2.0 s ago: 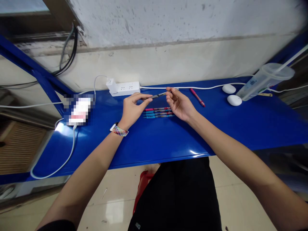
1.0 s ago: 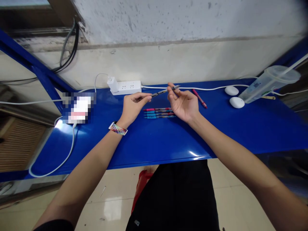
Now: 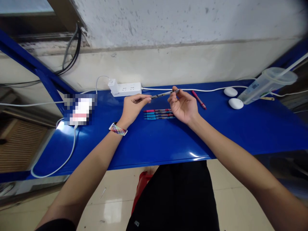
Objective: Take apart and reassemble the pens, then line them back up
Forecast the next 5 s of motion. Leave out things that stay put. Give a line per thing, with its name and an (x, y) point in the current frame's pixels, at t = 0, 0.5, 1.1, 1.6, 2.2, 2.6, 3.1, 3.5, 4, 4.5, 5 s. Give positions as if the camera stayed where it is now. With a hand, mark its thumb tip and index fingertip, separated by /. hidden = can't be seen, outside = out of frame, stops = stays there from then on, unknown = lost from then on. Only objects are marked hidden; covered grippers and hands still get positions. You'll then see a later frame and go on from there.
black and clear pen: (158, 96) (157, 95) (158, 100) (159, 107) stops
left hand: (151, 98)/(151, 97) (150, 99)/(150, 96) (148, 102)/(151, 99) (147, 107)/(150, 108) (147, 108)/(151, 109) (146, 99)/(150, 101) (147, 99)/(152, 103) (148, 99)/(152, 101) (137, 102)/(140, 101) stops
right hand: (178, 88)/(172, 89) (172, 89)/(169, 89) (170, 100)/(169, 101) (170, 107)/(166, 107) (171, 107)/(167, 110) (170, 98)/(166, 98) (169, 102)/(163, 101) (168, 103)/(164, 101) (176, 100)/(170, 100) (176, 100)/(169, 99) (179, 100)/(171, 101)

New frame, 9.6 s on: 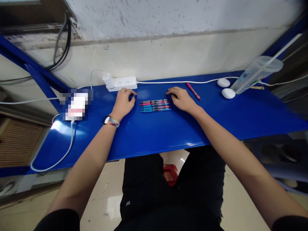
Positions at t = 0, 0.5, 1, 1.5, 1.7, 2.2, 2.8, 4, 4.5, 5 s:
black and clear pen: (154, 101) (154, 101) (154, 102) (154, 110) (152, 111) (155, 110) stops
light blue pen: (156, 110) (156, 110) (155, 111) (155, 120) (153, 121) (154, 125) (154, 91) (152, 93) (153, 92) (153, 90)
pink grip pen: (155, 103) (155, 103) (154, 104) (154, 113) (152, 113) (155, 112) stops
dark teal grip pen: (155, 106) (155, 106) (155, 107) (155, 115) (152, 116) (156, 115) stops
blue pen with pink end: (155, 108) (155, 108) (155, 109) (155, 118) (153, 118) (156, 118) stops
left hand: (133, 98)/(136, 96) (144, 89)/(145, 90) (144, 88)/(147, 93) (144, 101)/(148, 105) (144, 101)/(148, 105) (150, 104)/(152, 108) (152, 92)/(153, 91) (149, 93)/(146, 93) (141, 88)/(140, 97) (140, 89)/(139, 97)
right hand: (173, 97)/(164, 96) (164, 95)/(159, 92) (164, 97)/(157, 93) (164, 109)/(156, 110) (159, 116)/(153, 118) (158, 128)/(156, 127) (159, 88)/(162, 92) (163, 93)/(163, 89) (163, 91)/(163, 90) (167, 90)/(166, 89)

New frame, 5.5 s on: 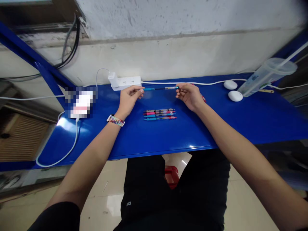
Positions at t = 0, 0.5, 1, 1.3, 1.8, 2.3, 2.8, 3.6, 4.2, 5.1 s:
left hand: (143, 91)/(144, 90) (143, 86)/(143, 93) (141, 84)/(142, 93) (140, 83)/(141, 94) (140, 82)/(141, 95) (140, 83)/(141, 96) (143, 89)/(141, 93) (144, 92)/(144, 89) (149, 93)/(147, 99) (151, 96)/(152, 88)
right hand: (179, 87)/(177, 86) (180, 87)/(180, 84) (182, 86)/(181, 83) (182, 85)/(181, 81) (182, 85)/(181, 81) (182, 86)/(181, 81) (183, 86)/(181, 81) (183, 85)/(181, 82) (171, 92)/(170, 90) (169, 93)/(169, 91)

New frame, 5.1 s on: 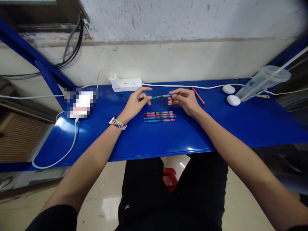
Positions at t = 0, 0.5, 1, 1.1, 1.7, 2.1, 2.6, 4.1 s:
light blue pen: (161, 96) (161, 97) (161, 92) (161, 91) (161, 91) (161, 91) (160, 92) (164, 89)
left hand: (152, 98)/(153, 90) (152, 100)/(153, 99) (151, 95)/(150, 92) (151, 94)/(150, 91) (153, 96)/(152, 91) (152, 95)/(151, 91) (153, 94)/(151, 92) (151, 93)/(148, 91)
right hand: (170, 96)/(170, 94) (171, 97)/(170, 95) (178, 89)/(168, 89) (178, 89)/(168, 87) (178, 91)/(171, 86) (179, 91)/(167, 86) (177, 92)/(168, 87) (180, 88)/(167, 91)

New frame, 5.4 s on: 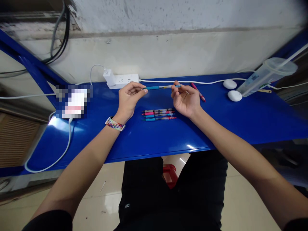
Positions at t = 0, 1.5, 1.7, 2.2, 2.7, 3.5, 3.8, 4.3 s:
light blue pen: (162, 87) (162, 86) (162, 87) (157, 90) (158, 105) (158, 108) stops
left hand: (148, 92)/(144, 89) (147, 91)/(144, 88) (147, 91)/(143, 89) (147, 93)/(142, 90) (150, 106)/(151, 107) stops
right hand: (179, 86)/(171, 87) (177, 82)/(170, 86) (176, 85)/(169, 87) (169, 88)/(168, 89) (168, 106)/(167, 106) stops

